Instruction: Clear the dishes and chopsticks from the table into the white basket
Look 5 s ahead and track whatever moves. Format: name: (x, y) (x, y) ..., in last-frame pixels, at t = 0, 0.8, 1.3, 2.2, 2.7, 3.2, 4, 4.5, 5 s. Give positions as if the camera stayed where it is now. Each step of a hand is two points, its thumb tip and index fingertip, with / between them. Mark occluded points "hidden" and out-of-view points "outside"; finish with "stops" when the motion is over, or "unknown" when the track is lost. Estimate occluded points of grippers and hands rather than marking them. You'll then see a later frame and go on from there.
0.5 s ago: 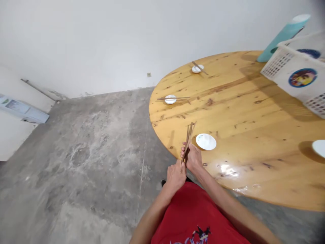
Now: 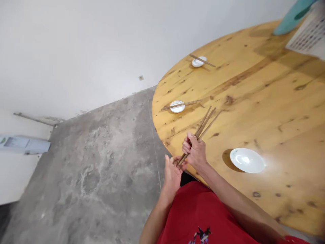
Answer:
bundle of wooden chopsticks: (197, 136) (207, 128) (177, 108) (162, 92) (177, 76) (181, 72) (189, 71) (186, 63) (178, 72)
pair of wooden chopsticks: (182, 104) (182, 104) (179, 111) hidden hidden hidden hidden hidden hidden
pair of wooden chopsticks: (202, 60) (202, 60) (202, 60) (202, 60) (202, 60) (202, 60) (191, 80) hidden hidden
left hand: (168, 154)/(180, 160) (165, 111)/(164, 108) (161, 118)/(161, 121) (148, 92)/(148, 99) (163, 78)/(165, 79) (187, 58)/(192, 54) (173, 77)/(171, 80) (181, 60)/(190, 60) (175, 69)/(187, 66)
right hand: (186, 134)/(187, 143) (196, 122)/(193, 132) (171, 102)/(170, 111) unknown

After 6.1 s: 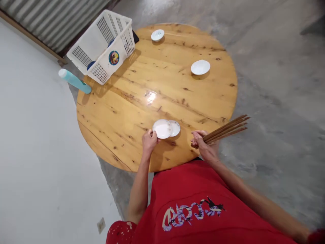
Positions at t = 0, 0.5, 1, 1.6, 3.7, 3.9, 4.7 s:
bundle of wooden chopsticks: (221, 132) (272, 120) (269, 129) (278, 118) hidden hidden outside
small white dish: (162, 129) (168, 129) (167, 128) (176, 119) (195, 73) (204, 63) (168, 31)
small white dish: (173, 128) (173, 128) (170, 129) (179, 119) hidden hidden hidden
small white dish: (201, 67) (201, 67) (201, 67) (201, 67) (199, 72) (208, 61) (170, 30)
left hand: (154, 131)/(155, 136) (161, 133)/(164, 136) (162, 130)/(164, 133) (170, 122)/(172, 124) (201, 73)/(196, 76) (209, 61)/(203, 66) (172, 32)/(167, 36)
right hand: (194, 133)/(191, 135) (238, 122)/(230, 127) (237, 129)/(228, 133) (247, 119)/(238, 125) unknown

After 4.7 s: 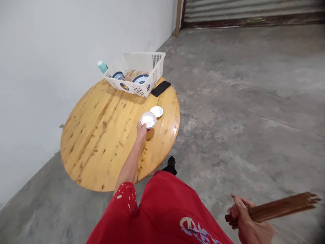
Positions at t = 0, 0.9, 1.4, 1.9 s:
bundle of wooden chopsticks: (273, 209) (270, 112) (264, 82) (220, 64)
small white dish: (148, 120) (154, 114) (153, 116) (155, 118)
left hand: (145, 125)/(145, 121) (150, 117)/(148, 118) (151, 118)/(151, 120) (154, 118)/(153, 120)
right hand: (232, 194)/(233, 198) (242, 118)/(245, 124) (245, 90)/(244, 98) (209, 73)/(211, 79)

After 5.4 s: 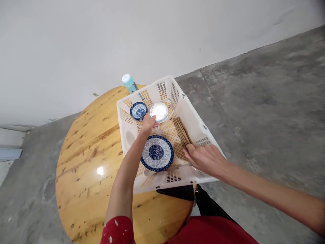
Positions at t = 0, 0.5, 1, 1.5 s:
small white dish: (159, 112) (159, 108) stops
left hand: (156, 116)/(155, 113) (157, 111)/(154, 110) (160, 110)/(156, 108) (154, 128)/(153, 130)
right hand: (187, 151)/(192, 153) (205, 161)/(197, 160) (203, 161)/(198, 162) (202, 161)/(201, 164)

